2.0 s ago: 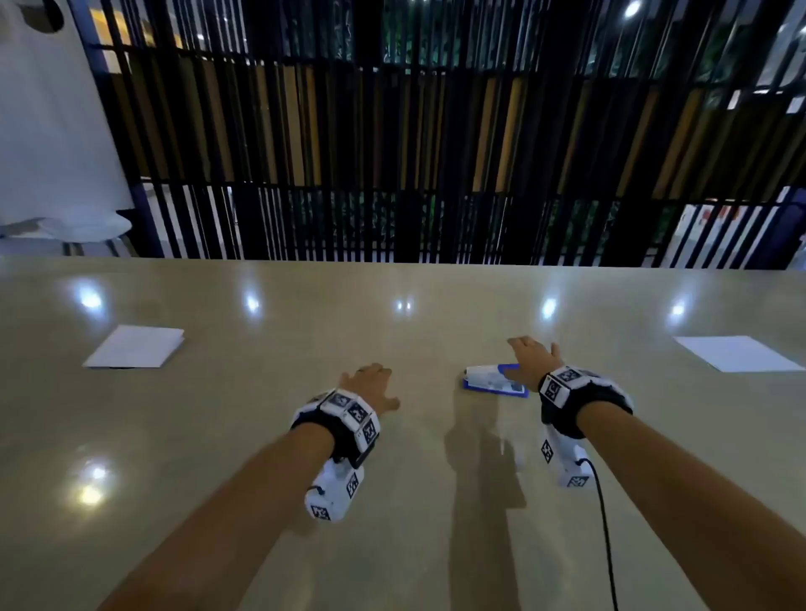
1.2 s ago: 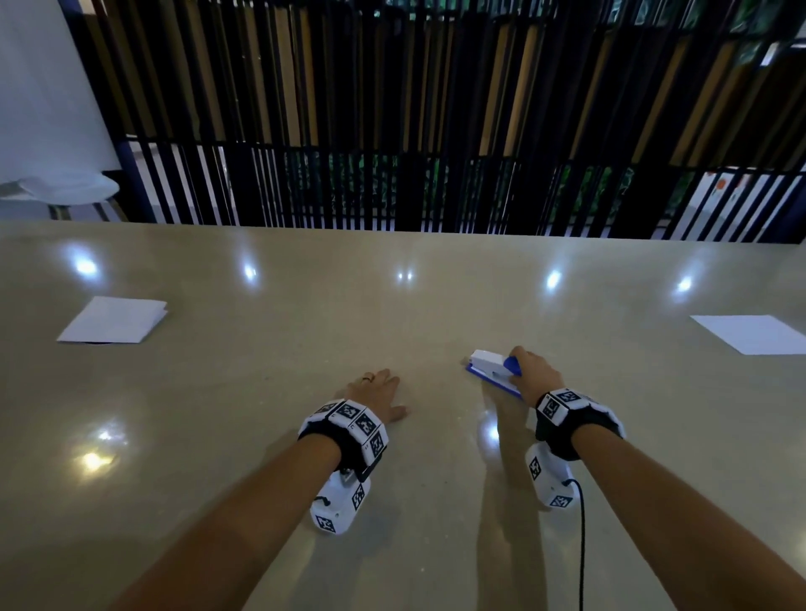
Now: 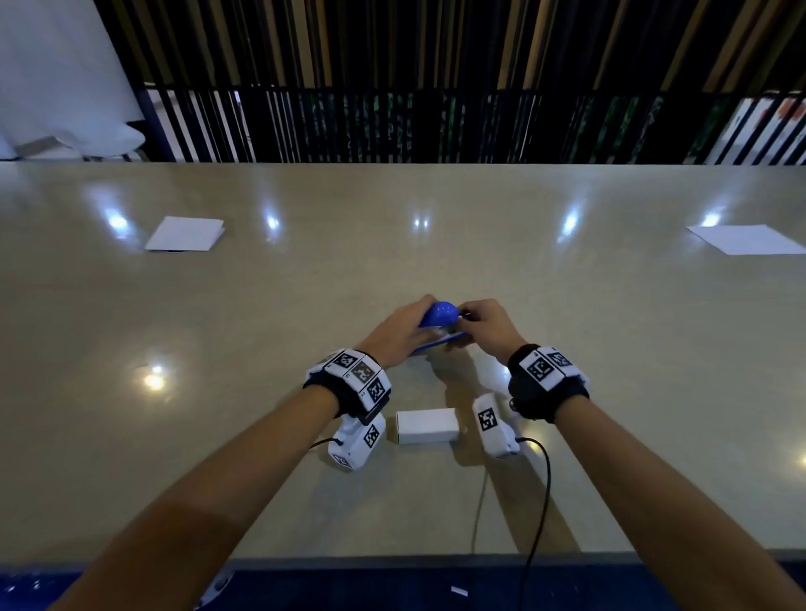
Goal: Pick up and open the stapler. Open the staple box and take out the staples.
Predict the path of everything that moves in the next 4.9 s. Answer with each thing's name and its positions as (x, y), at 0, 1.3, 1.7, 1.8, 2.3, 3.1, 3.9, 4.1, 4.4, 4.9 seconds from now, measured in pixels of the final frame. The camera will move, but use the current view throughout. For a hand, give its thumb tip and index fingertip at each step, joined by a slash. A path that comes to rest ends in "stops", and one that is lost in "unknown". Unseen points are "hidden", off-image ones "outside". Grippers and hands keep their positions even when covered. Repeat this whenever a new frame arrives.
blue and white stapler: (438, 325) (433, 292) (437, 296) (440, 301) (447, 324) (442, 320) (432, 331) stops
small white staple box: (427, 426) (427, 426) (427, 426) (427, 426) (427, 426) (435, 416) (412, 308) (409, 308) (402, 309) (393, 306)
left hand: (448, 332)/(441, 320) (367, 271)/(377, 277) (380, 268)/(386, 273) (385, 271)/(390, 278) (385, 300)/(375, 306) (447, 434)/(444, 401) (427, 311)/(414, 307) (423, 313)/(407, 308) (414, 316)/(397, 308) (403, 313)/(387, 291)
right hand: (458, 325)/(449, 324) (489, 310)/(480, 298) (471, 312)/(472, 313) (468, 333)/(473, 326) (473, 344)/(483, 338) (456, 343)/(458, 324) (427, 303)/(430, 298) (427, 303)/(428, 296) (426, 294)/(418, 284) (409, 297)/(411, 293)

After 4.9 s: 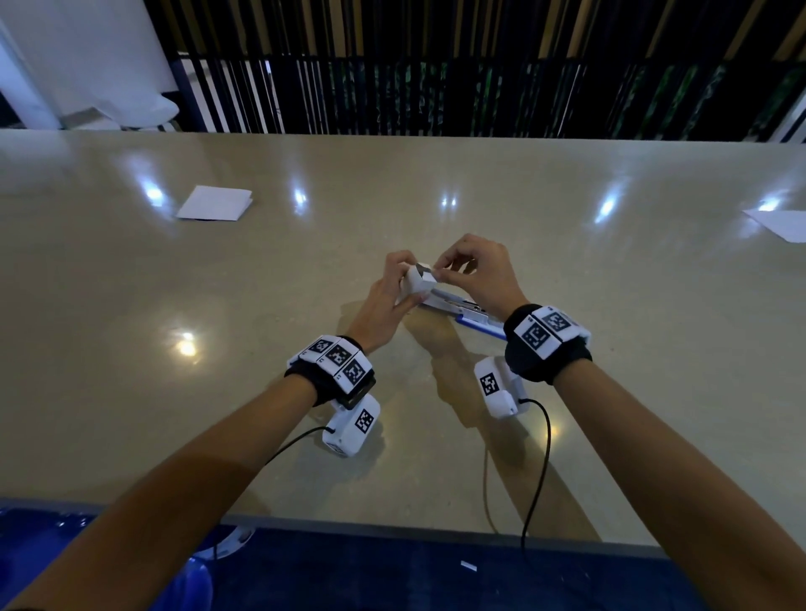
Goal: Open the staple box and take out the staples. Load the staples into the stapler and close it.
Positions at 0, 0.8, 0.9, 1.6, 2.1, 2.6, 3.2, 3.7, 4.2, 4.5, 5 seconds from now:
blue and white stapler: (458, 311) (458, 311) (458, 311) (458, 311) (458, 311) (458, 311) (458, 311) (458, 311) (473, 308) (482, 313) (479, 312)
small white staple box: (418, 281) (414, 277) (414, 276) (429, 261) (413, 263) (380, 295) (336, 338) stops
strip of metal staples: hidden hidden hidden hidden (436, 262) (439, 256) (418, 268) (436, 257) (501, 271) (501, 311) (501, 311)
left hand: (429, 290)/(412, 266) (423, 285)/(413, 268) (424, 286)/(416, 268) (436, 268)/(441, 249) (425, 273)/(423, 252) (394, 282)/(388, 264) (395, 272)/(393, 266) (428, 269)/(433, 274) (460, 313)/(461, 289) (476, 312)/(477, 298) (474, 309)/(475, 299)
right hand: (435, 273)/(437, 269) (429, 275)/(429, 266) (429, 276)/(427, 265) (438, 279)/(436, 270) (450, 262)/(446, 262) (461, 251)/(456, 255) (437, 261)/(435, 265) (437, 262)/(429, 260) (497, 276)/(499, 275) (511, 315)/(507, 309) (514, 315)/(510, 311)

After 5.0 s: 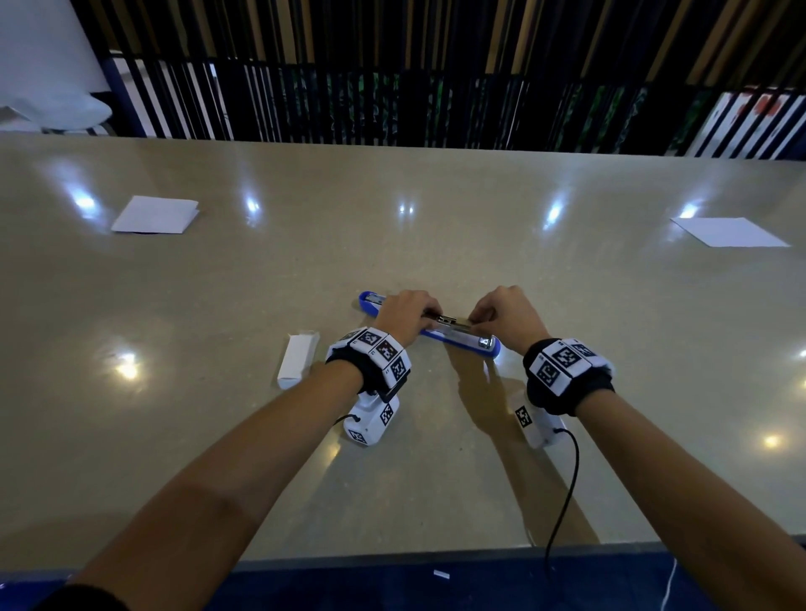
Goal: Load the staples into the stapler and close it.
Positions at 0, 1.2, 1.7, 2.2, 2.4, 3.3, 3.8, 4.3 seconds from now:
blue and white stapler: (445, 330) (444, 326) (469, 324) (477, 331) (465, 329) (496, 286) (523, 249) (529, 244)
left hand: (437, 320)/(438, 310) (393, 297)/(392, 278) (476, 322)/(479, 300) (476, 329)/(479, 314) (486, 322)/(457, 313) (433, 313)/(424, 278) (435, 294)/(425, 274) (434, 294)/(426, 276)
right hand: (477, 325)/(472, 320) (480, 341)/(481, 317) (505, 348)/(503, 306) (516, 324)/(510, 298) (507, 314)/(510, 301) (504, 302)/(512, 286) (532, 263)/(542, 263) (534, 261)/(545, 263)

